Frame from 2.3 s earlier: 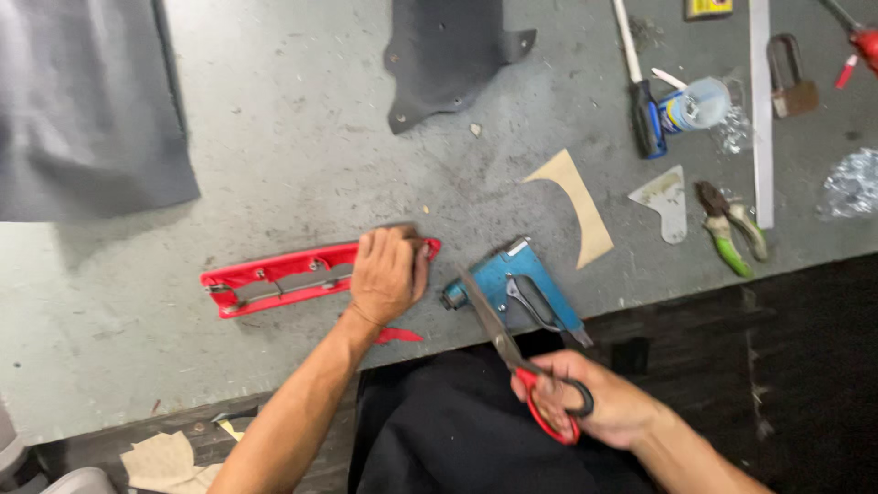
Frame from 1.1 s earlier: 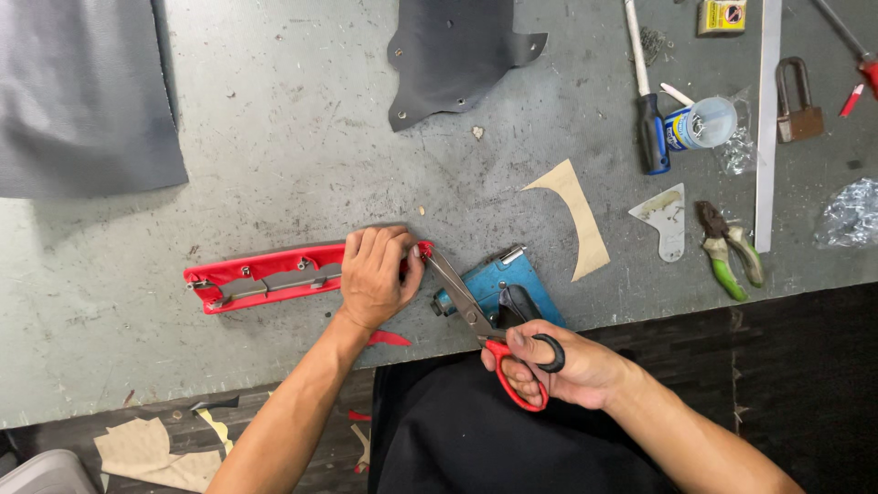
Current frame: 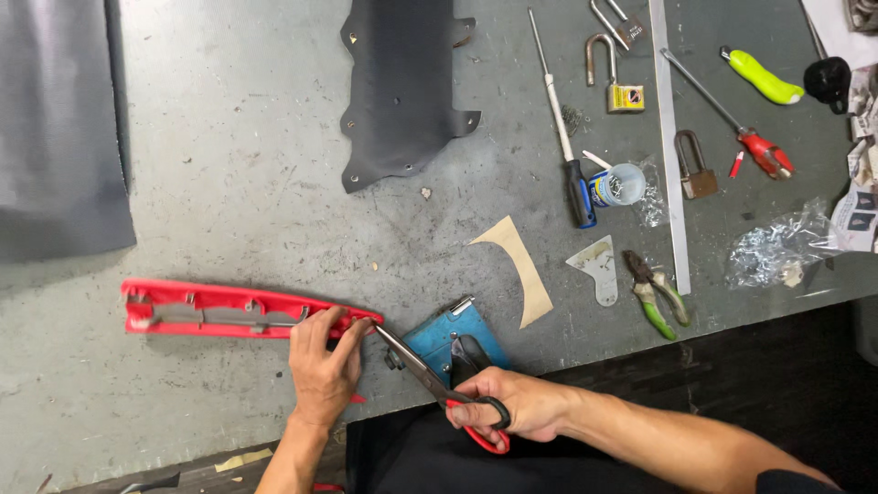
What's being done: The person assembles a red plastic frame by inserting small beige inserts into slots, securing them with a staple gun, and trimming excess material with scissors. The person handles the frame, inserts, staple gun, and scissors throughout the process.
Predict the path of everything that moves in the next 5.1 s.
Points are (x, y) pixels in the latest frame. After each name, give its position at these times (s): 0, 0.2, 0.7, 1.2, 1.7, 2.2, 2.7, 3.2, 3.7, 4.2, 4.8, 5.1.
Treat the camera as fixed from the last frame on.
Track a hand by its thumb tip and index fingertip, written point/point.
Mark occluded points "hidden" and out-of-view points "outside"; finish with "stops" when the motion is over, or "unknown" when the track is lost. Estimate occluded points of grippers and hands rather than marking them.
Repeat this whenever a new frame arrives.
red-covered plastic frame: (247, 310) (241, 299) (209, 329) (215, 326) (210, 332) (215, 326) (214, 328) (210, 328) (217, 322) stops
scissors with red and black handles: (444, 392) (464, 409) (428, 407) (432, 411) (435, 396) (438, 404) (428, 407) (424, 403) (426, 403) (426, 396) (427, 401) (424, 403)
left hand: (361, 332)/(365, 316) (350, 330)/(349, 320) (331, 356)/(328, 350) (334, 357)/(329, 351) (342, 361)/(336, 352) (335, 362)/(331, 354) (328, 357)/(323, 356) (328, 360)/(329, 355) (330, 365)/(330, 358) (332, 369)/(333, 362) (329, 370)/(325, 362) (330, 370)/(322, 363)
right hand: (455, 412)/(467, 429) (496, 440)/(496, 452) (442, 437)/(449, 443) (446, 438)/(455, 445) (452, 434)/(462, 428) (461, 449)/(471, 439) (447, 432)/(455, 439) (442, 438)/(448, 436) (445, 435)/(454, 437) (444, 429)/(452, 428) (448, 449)/(454, 438) (447, 442)/(450, 437)

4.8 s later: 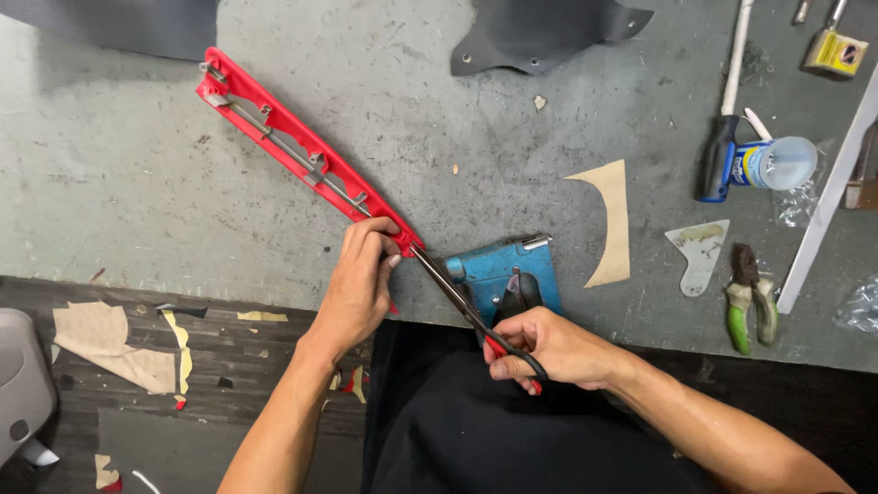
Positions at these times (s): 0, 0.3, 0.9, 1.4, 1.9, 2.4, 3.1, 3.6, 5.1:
red-covered plastic frame: (306, 158) (304, 162) (306, 163) (305, 162) (303, 169) (306, 174) (303, 174) (327, 154) (322, 149)
scissors with red and black handles: (480, 327) (478, 328) (483, 331) (490, 318) (487, 315) (490, 316) (493, 307) (488, 294) (493, 321)
left hand: (395, 259)/(394, 251) (395, 260)/(391, 251) (392, 249)/(389, 242) (400, 258)/(391, 245) (395, 254)/(389, 243) (387, 255)/(386, 247) (391, 262)/(389, 252) (384, 262)/(389, 253) (403, 241)/(396, 227)
right hand: (490, 379)/(495, 370) (492, 373)/(491, 368) (497, 374)/(495, 375) (499, 357)/(502, 355) (494, 370)/(502, 356) (501, 360)/(501, 352) (512, 355)/(510, 341) (507, 333)/(508, 325) (537, 322)/(500, 357)

